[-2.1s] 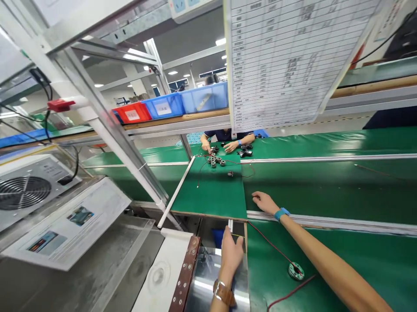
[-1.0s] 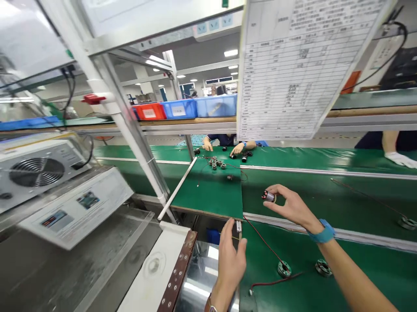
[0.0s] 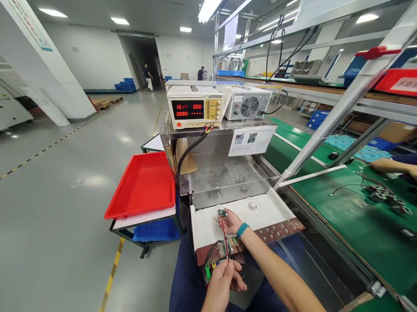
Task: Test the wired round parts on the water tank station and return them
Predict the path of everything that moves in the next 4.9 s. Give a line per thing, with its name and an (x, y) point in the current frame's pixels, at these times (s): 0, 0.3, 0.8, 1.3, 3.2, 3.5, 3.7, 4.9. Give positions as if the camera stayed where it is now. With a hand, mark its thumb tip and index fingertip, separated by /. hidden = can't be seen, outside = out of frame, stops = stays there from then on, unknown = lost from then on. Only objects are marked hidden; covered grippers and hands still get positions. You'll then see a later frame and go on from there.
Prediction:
round motor part with red-black wire: (222, 214) (221, 212) (221, 212) (225, 212) (224, 210) (219, 210) (223, 212) (344, 211)
left hand: (231, 258)/(238, 269) (230, 252)/(237, 263) (232, 253)/(239, 263) (246, 252)/(255, 264) (238, 228)/(233, 226) unknown
right hand: (223, 209)/(219, 215) (225, 207)/(218, 215) (222, 217)/(217, 211) (220, 217)/(221, 211) (218, 214)/(221, 208) (218, 216)/(222, 209) (220, 217)/(222, 210) (341, 204)/(341, 209)

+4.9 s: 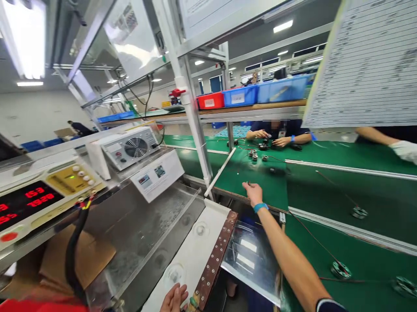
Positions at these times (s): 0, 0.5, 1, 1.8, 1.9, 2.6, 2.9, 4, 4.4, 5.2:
round motor part with red-black wire: (248, 185) (273, 170) (273, 170) hidden hidden hidden hidden hidden hidden hidden
round motor part with red-black wire: (359, 212) (359, 212) (290, 200) (144, 303) (145, 303) (151, 289) (150, 291) (146, 293) (140, 298) (152, 291)
right hand: (243, 183)/(246, 185) (314, 187)/(318, 183) (280, 200)/(279, 193) (174, 285)/(163, 289) (176, 285)/(166, 291) (175, 289)/(171, 279) (176, 286)/(172, 281) (174, 290)/(173, 279) stops

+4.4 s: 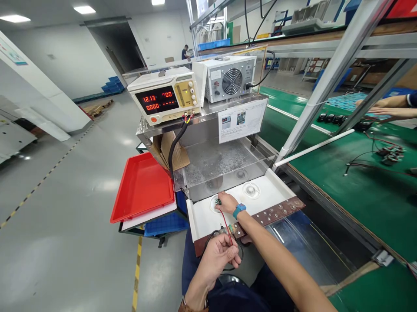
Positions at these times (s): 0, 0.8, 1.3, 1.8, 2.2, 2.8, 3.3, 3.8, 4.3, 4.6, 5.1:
left hand: (240, 246)/(236, 248) (228, 216)/(226, 214) (229, 218)/(229, 218) stops

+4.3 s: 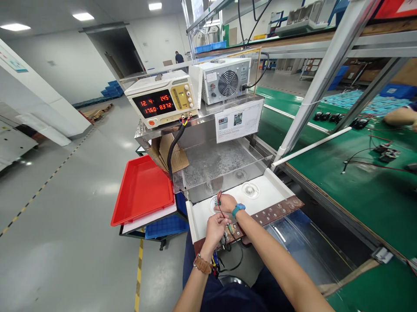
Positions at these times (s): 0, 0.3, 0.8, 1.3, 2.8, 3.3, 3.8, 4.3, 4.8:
round motor part with red-black wire: (218, 203) (218, 202) (217, 203) (218, 202) (412, 197) outside stops
round motor part with red-black wire: hidden hidden hidden hidden outside outside outside (223, 201) (223, 201)
right hand: (216, 208)/(218, 202) (216, 208)/(217, 201) (216, 208)/(217, 202) (216, 208)/(218, 202) (407, 198)/outside outside outside/(394, 288) (219, 204)/(223, 198) unknown

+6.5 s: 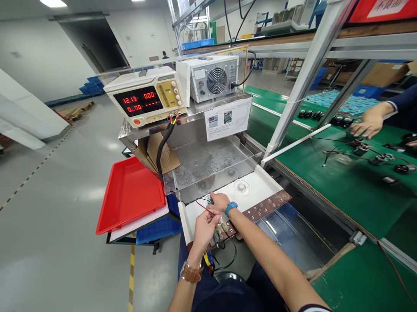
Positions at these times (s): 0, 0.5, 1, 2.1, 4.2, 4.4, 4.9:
round motor part with red-black wire: hidden hidden hidden hidden outside (370, 226) (206, 206)
left hand: (221, 213)/(218, 214) (220, 216)/(220, 219) (220, 217)/(220, 219) (218, 219)/(219, 221) (244, 211)/(242, 206) (284, 237)/(268, 206) (224, 258)/(228, 259)
right hand: (208, 206)/(211, 198) (208, 206)/(212, 198) (208, 206)/(211, 198) (208, 207)/(210, 200) outside (340, 223)/(328, 208) (210, 203)/(211, 200)

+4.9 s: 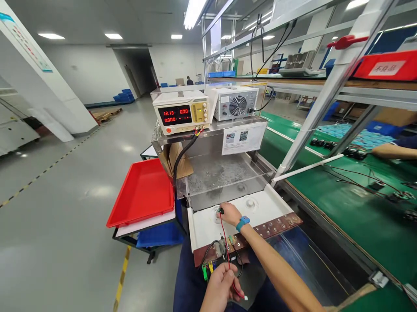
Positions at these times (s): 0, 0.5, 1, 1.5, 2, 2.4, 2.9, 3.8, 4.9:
round motor part with red-black wire: (221, 211) (220, 210) (221, 209) (221, 211) (221, 211) (222, 211) (220, 211) (271, 193) outside
left hand: (233, 266)/(235, 271) (230, 246)/(230, 253) (229, 229)/(225, 233) (226, 226)/(226, 224) (226, 226)/(226, 226) (227, 226)/(226, 226) (226, 226)/(226, 226) (224, 221)/(219, 219) (251, 230)/(245, 218)
right hand: (219, 213)/(221, 210) (216, 216)/(219, 211) (217, 215)/(219, 210) (217, 215)/(219, 210) (217, 215)/(219, 209) (217, 215)/(219, 210) (217, 215)/(219, 210) (264, 191)/(266, 192) outside

